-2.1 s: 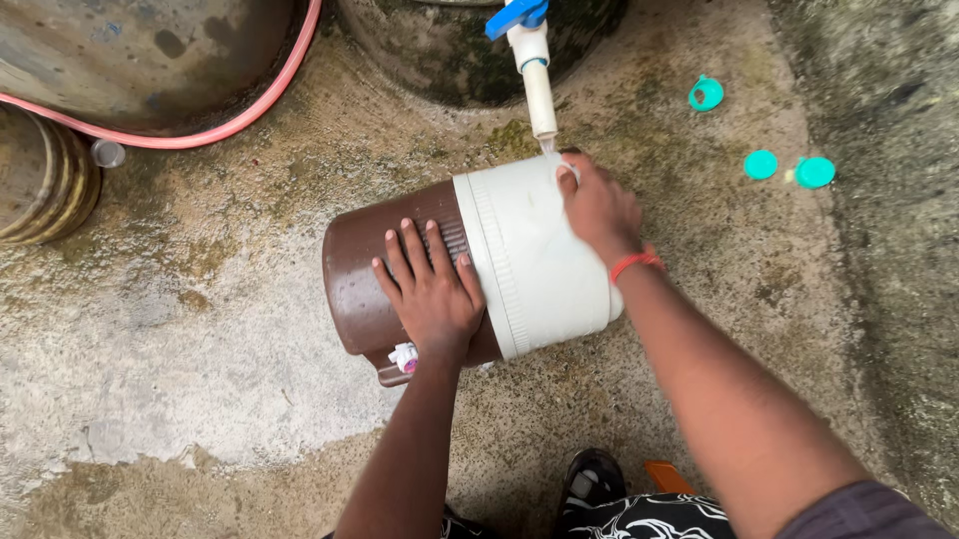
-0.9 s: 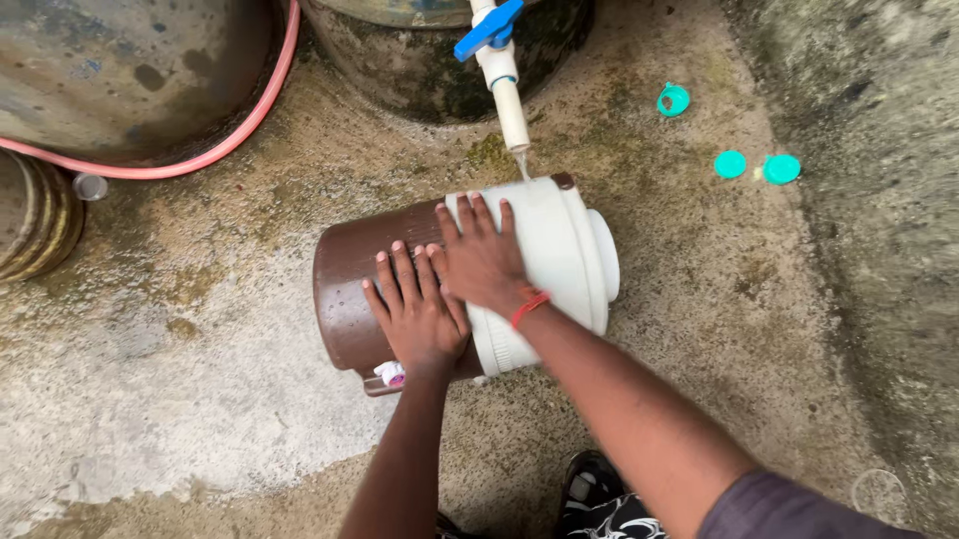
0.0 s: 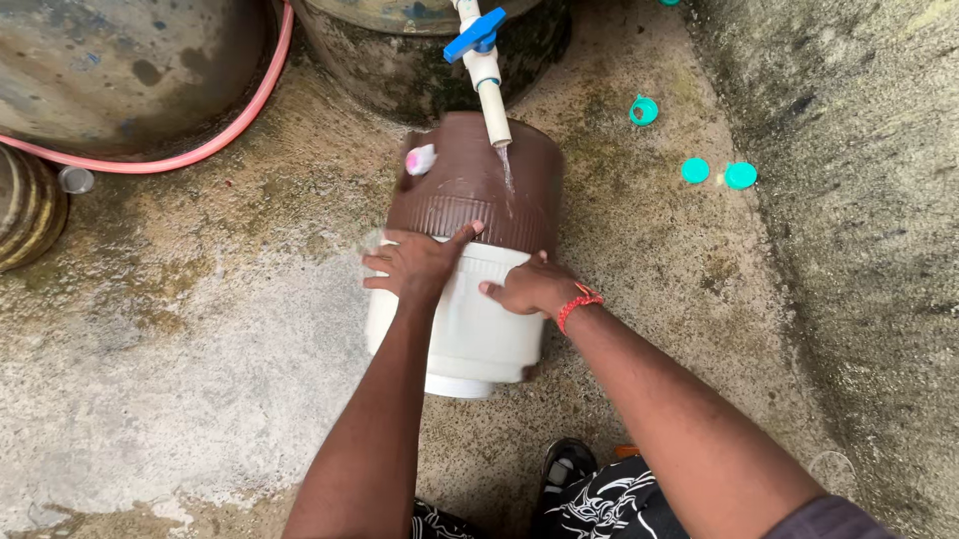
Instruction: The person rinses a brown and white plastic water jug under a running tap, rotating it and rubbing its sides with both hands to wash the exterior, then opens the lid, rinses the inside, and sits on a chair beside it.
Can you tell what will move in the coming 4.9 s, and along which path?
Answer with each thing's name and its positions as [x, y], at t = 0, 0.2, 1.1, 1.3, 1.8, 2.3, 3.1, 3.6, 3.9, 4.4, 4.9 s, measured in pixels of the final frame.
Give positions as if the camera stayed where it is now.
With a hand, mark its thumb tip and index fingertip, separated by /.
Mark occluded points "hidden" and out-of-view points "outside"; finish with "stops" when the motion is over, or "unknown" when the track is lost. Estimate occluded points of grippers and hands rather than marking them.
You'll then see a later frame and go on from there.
left hand: [482, 227]/[377, 227] [497, 238]/[405, 206] [451, 214]/[426, 184] [451, 217]/[428, 188] [460, 235]/[437, 204] [451, 244]/[431, 211] [467, 260]/[429, 223] [463, 254]/[444, 219] [456, 246]/[430, 215] [460, 249]/[435, 217] [456, 255]/[430, 218]
right hand: [479, 283]/[528, 281] [481, 301]/[523, 305] [476, 258]/[489, 278] [476, 237]/[485, 239] [521, 206]/[531, 168] [457, 227]/[463, 188] [424, 228]/[444, 191] [543, 190]/[560, 168] [462, 207]/[479, 169] [520, 187]/[529, 156] [434, 210]/[456, 179]

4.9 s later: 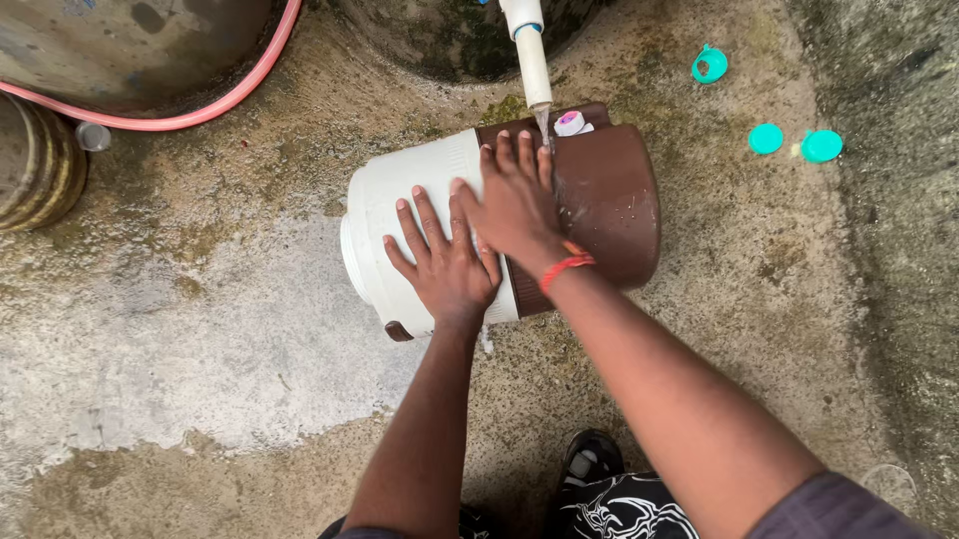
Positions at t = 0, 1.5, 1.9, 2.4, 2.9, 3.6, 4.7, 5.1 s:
brown and white plastic water jug: [499, 223] [497, 226] [495, 204] [502, 202] [510, 219] [507, 232] [511, 230] [515, 229]
left hand: [481, 234]/[454, 192] [482, 231]/[458, 190] [445, 196]/[395, 147] [389, 209]/[365, 212] [388, 189]/[376, 220] [435, 233]/[389, 203] [440, 236]/[398, 200] [442, 237]/[399, 204]
right hand: [459, 182]/[485, 146] [639, 162]/[656, 186] [607, 193]/[634, 187] [634, 191]/[627, 204] [635, 175]/[635, 184] [440, 221]/[457, 169] [601, 167]/[628, 138] [602, 159]/[628, 132]

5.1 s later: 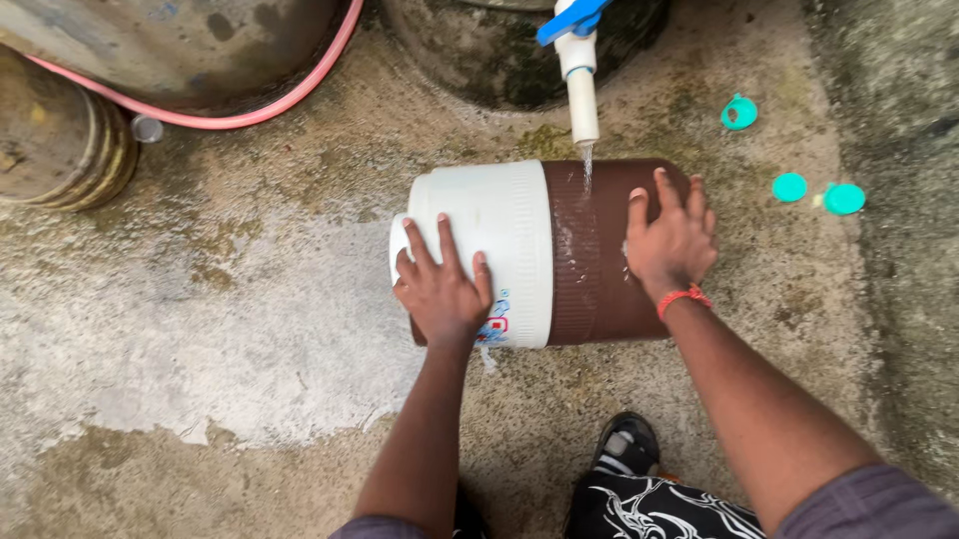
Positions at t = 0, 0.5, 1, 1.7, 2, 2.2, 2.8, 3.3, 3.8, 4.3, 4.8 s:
brown and white plastic water jug: [545, 253] [538, 252] [538, 256] [548, 239] [548, 237] [548, 233] [539, 245] [541, 260] [533, 243] stops
left hand: [476, 255]/[438, 219] [470, 255]/[433, 218] [464, 261]/[426, 224] [474, 224]/[437, 184] [468, 239]/[427, 200] [471, 244]/[427, 210] [471, 243]/[428, 208] [536, 320]/[520, 262] [524, 310]/[505, 225] [525, 316]/[507, 238] [524, 317]/[504, 235]
right hand: [635, 194]/[661, 171] [631, 194]/[658, 169] [625, 201]/[653, 175] [626, 193]/[648, 167] [533, 251]/[552, 197] [555, 232]/[572, 181] [568, 217]/[595, 175] [578, 249]/[608, 208] [582, 223]/[594, 189] [529, 242]/[544, 195] [576, 211]/[604, 175]

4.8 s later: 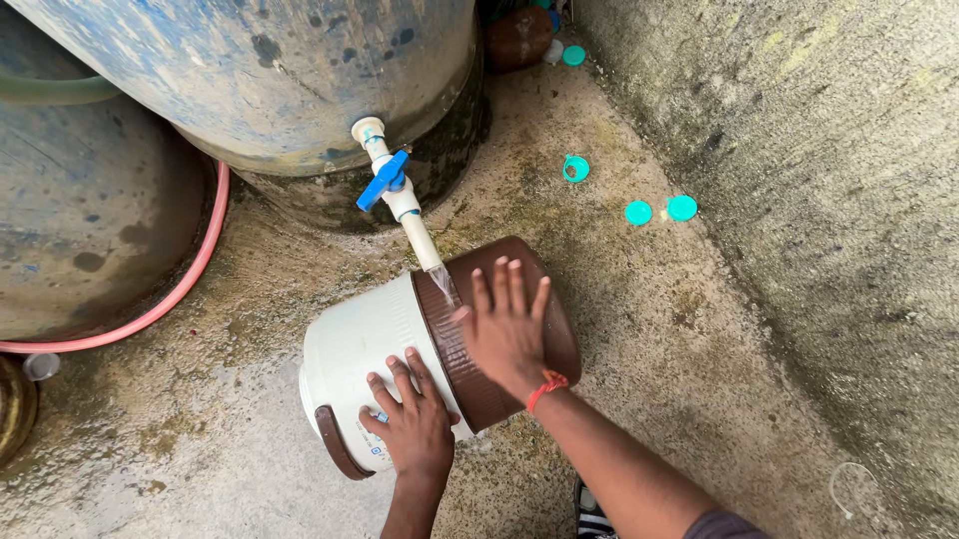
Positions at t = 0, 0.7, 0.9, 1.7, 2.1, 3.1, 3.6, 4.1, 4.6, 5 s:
brown and white plastic water jug: [437, 353] [440, 352] [435, 351] [437, 341] [437, 343] [436, 340] [445, 330] [442, 329] [441, 333] [437, 348]
left hand: [454, 417]/[408, 353] [455, 411]/[409, 350] [450, 408]/[399, 349] [457, 387]/[398, 331] [457, 388]/[402, 324] [454, 373]/[405, 317] [463, 364]/[412, 307] [358, 364]/[265, 406] [349, 381]/[339, 393] [329, 366]/[288, 383]
right hand: [460, 312]/[473, 271] [425, 336]/[446, 293] [400, 346]/[411, 300] [426, 319]/[421, 288] [478, 270]/[501, 230] [453, 353]/[439, 317] [516, 301]/[537, 249] [529, 299]/[555, 277] [536, 310]/[540, 292] [532, 305]/[541, 255]

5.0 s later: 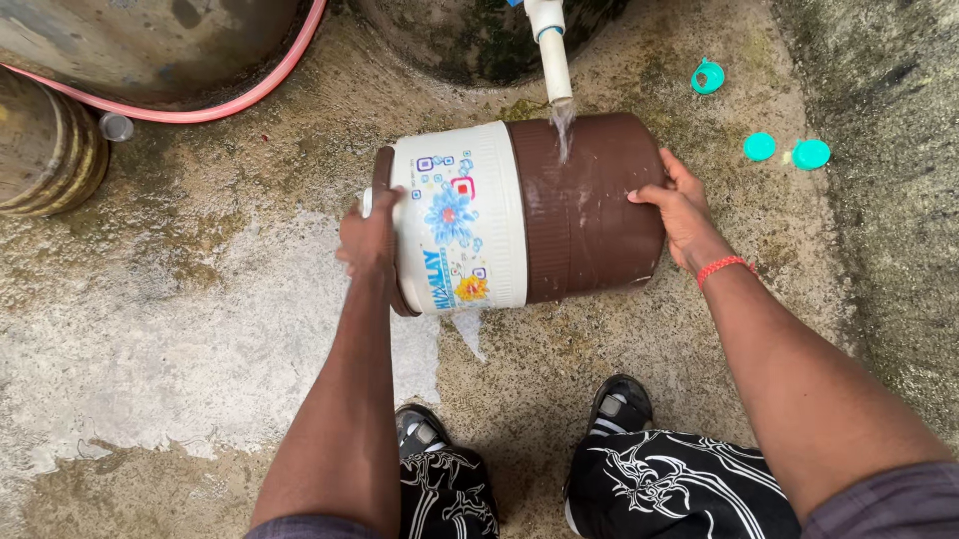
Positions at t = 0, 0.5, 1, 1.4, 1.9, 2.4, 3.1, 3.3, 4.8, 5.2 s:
brown and white plastic water jug: [515, 213] [506, 197] [507, 200] [504, 199] [509, 193] [503, 185] [501, 200] [494, 205] [490, 196] [485, 191]
left hand: [403, 197]/[354, 207] [521, 212]/[471, 160] [526, 215]/[478, 164] [507, 219]/[473, 164] [514, 205]/[473, 150] [405, 212]/[351, 212] [398, 206]/[389, 217] [387, 200]/[358, 227] [473, 202]/[455, 162] [467, 197]/[448, 159]
right hand: [634, 192]/[657, 145] [547, 186]/[571, 138] [608, 155]/[623, 120] [484, 192]/[505, 147] [617, 157]/[662, 117] [650, 157]/[622, 179] [662, 150]/[620, 160] [659, 148]/[609, 167] [532, 164]/[569, 124] [544, 173]/[546, 132]

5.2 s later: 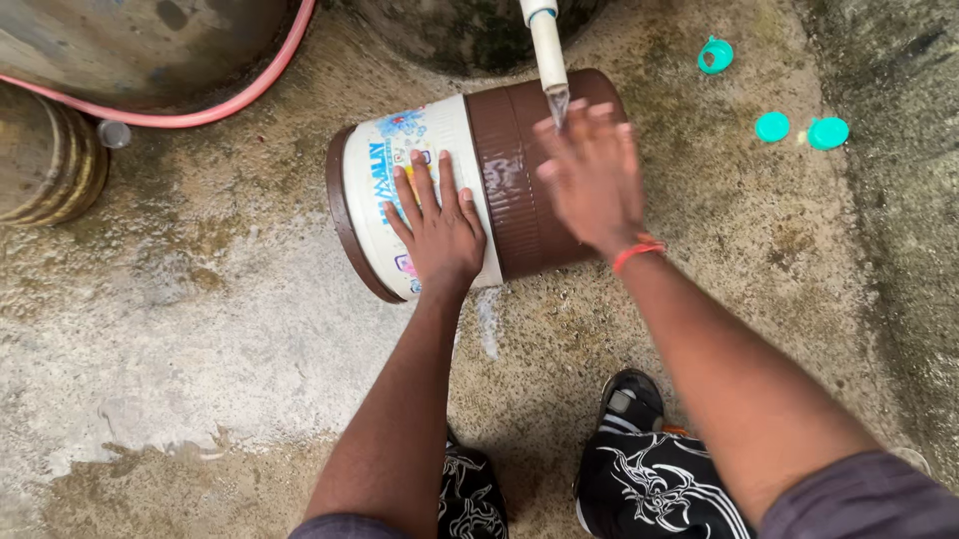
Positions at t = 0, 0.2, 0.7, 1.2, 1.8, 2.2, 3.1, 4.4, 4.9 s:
brown and white plastic water jug: [481, 186] [479, 185] [480, 185] [467, 179] [477, 180] [476, 188] [456, 203] stops
left hand: [462, 192]/[442, 153] [461, 189]/[440, 151] [459, 190]/[440, 153] [433, 202]/[411, 169] [389, 181]/[318, 189] [371, 216]/[361, 223] [464, 192]/[447, 149] stops
right hand: [542, 165]/[543, 121] [653, 114]/[662, 108] [626, 130]/[612, 145] [604, 105]/[594, 134] [622, 113]/[608, 133] [624, 118]/[605, 145] [584, 128]/[582, 163] [548, 173]/[569, 123] [550, 169]/[585, 115]

